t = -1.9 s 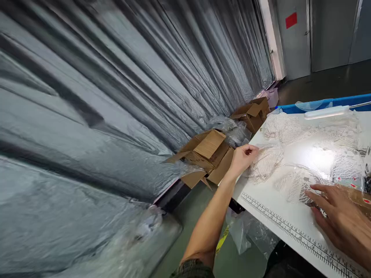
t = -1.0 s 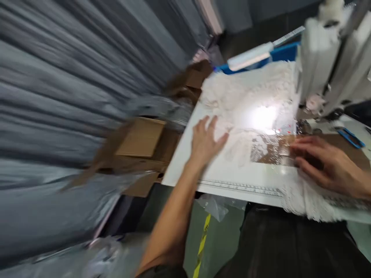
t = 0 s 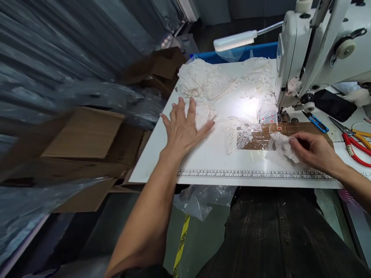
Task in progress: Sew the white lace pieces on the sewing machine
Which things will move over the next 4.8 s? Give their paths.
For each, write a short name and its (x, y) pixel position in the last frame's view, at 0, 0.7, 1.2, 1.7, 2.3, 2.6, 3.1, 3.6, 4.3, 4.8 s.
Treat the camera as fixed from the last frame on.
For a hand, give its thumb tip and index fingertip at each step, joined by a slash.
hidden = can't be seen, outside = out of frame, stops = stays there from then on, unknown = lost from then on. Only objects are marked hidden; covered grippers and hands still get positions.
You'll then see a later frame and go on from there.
stack of white lace pieces: (200, 114) (189, 123) stops
white lace piece: (285, 146) (275, 134) (277, 149) (262, 133) (261, 132) (268, 131) (254, 118) (263, 127) stops
white lace piece: (264, 108) (264, 108) (264, 108) (264, 108) (260, 82) (257, 85) stops
left hand: (215, 122)/(195, 99) (273, 135)/(267, 132) (269, 133)/(268, 132) (264, 113)/(265, 106) (267, 102)/(274, 102) (272, 138)/(276, 124) (274, 132)/(278, 127) (275, 129)/(275, 129) (275, 131)/(274, 132) (274, 130)/(275, 132)
right hand: (290, 140)/(287, 144) (277, 143)/(278, 144) (298, 141)/(280, 139) (277, 124)/(284, 128) (280, 126)/(283, 128) (282, 127)/(283, 126) (276, 133)/(273, 136) (287, 123)/(280, 122) (286, 125)/(279, 122) (287, 127)/(278, 124)

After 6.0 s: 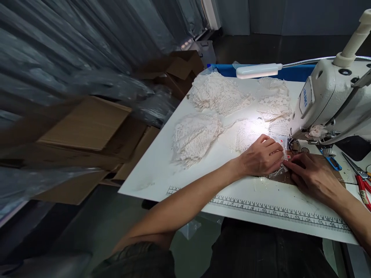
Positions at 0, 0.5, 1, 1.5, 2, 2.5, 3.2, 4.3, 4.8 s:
white lace piece: (269, 152) (269, 153) (270, 150) (270, 149) (269, 147) (268, 141) (267, 139) (271, 135) (272, 137)
left hand: (283, 158)/(280, 156) (282, 161)/(283, 152) (285, 154)/(284, 152) (284, 154)/(286, 150) (283, 155)/(287, 152) (283, 156)/(286, 152) (283, 155)/(284, 156) (287, 149)/(285, 150) (290, 152)/(288, 154)
right hand: (294, 169)/(283, 163) (295, 169)/(283, 164) (295, 166)/(284, 160) (294, 166)/(284, 161) (292, 167)/(282, 161) (293, 165)/(284, 160) (293, 166)/(285, 161) (307, 156)/(300, 156) (306, 157)/(300, 159)

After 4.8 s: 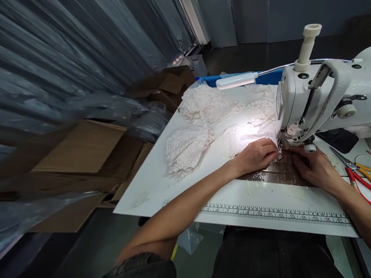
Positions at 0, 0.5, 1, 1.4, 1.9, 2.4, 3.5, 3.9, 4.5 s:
white lace piece: (261, 140) (259, 139) (258, 140) (258, 141) (256, 137) (251, 134) (248, 133) (249, 133) (256, 138)
blue thread snips: (320, 156) (320, 156) (320, 156) (313, 156) (304, 156) (286, 145) (280, 145) (283, 153) (321, 149)
left hand: (279, 152)/(277, 154) (279, 157)/(276, 156) (275, 158)/(275, 158) (271, 160)/(269, 164) (277, 154)/(277, 151) (277, 148)/(276, 136) (275, 147)/(273, 135) (276, 162)/(276, 146) (277, 155)/(277, 155)
right hand: (294, 155)/(291, 158) (289, 159)/(278, 152) (293, 156)/(283, 149) (306, 148)/(304, 147) (306, 162)/(307, 166) (285, 149)/(291, 151) (280, 145)/(284, 148) (284, 156)/(286, 157) (294, 151)/(292, 151)

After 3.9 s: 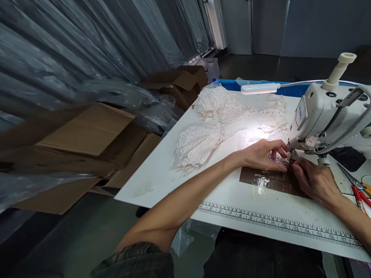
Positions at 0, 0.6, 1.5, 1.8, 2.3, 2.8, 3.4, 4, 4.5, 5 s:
white lace piece: (263, 138) (272, 144) (271, 146) (269, 145) (266, 142) (263, 139) (263, 137) (263, 136) (273, 144) (273, 144)
white lace piece: (272, 120) (272, 120) (272, 120) (272, 120) (272, 120) (272, 120) (272, 120) (272, 120) (276, 112) (277, 111)
blue thread snips: (292, 162) (327, 165) stops
left hand: (286, 170)/(287, 155) (286, 164)/(285, 164) (284, 164)/(283, 167) (284, 165)/(281, 167) (283, 168)/(279, 168) (282, 167)/(278, 163) (284, 167)/(282, 156) (282, 152)/(282, 149) (290, 120)/(291, 118) (286, 130)/(288, 123)
right hand: (294, 165)/(294, 167) (303, 162)/(299, 161) (299, 169)/(288, 162) (298, 169)/(287, 164) (295, 173)/(285, 165) (294, 170)/(286, 161) (305, 158)/(301, 165) (314, 162)/(312, 158) (308, 169)/(304, 163) (313, 163)/(307, 159)

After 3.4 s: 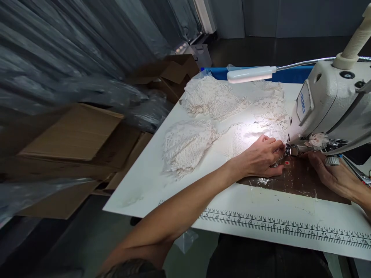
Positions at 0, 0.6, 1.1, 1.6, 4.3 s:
white lace piece: (260, 135) (259, 134) (275, 140) stops
white lace piece: (271, 111) (271, 111) (273, 103) (275, 101) (276, 100)
left hand: (285, 165)/(283, 152) (283, 149)/(282, 145) (291, 111)/(292, 109) (286, 122)/(288, 114) (250, 156)/(242, 160)
right hand: (309, 156)/(304, 162) (319, 159)/(316, 153) (313, 167)/(307, 160) (318, 160)/(311, 155) (252, 177)/(247, 164)

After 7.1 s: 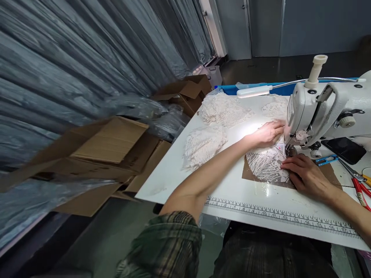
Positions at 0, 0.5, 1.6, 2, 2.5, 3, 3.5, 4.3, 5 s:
left hand: (279, 134)/(282, 135) (275, 173)/(272, 176) (280, 172)/(279, 173) (280, 172)/(279, 172) (280, 172)/(277, 173) (283, 180)/(277, 170) (281, 173)/(280, 159) (281, 175)/(283, 159) (282, 168)/(283, 157)
right hand: (288, 173)/(277, 170) (288, 171)/(275, 161) (295, 177)/(283, 176) (294, 178)/(283, 176) (297, 173)/(285, 169) (294, 177)/(282, 173) (293, 176)/(281, 173) (294, 176)/(282, 172) (293, 173)/(282, 168)

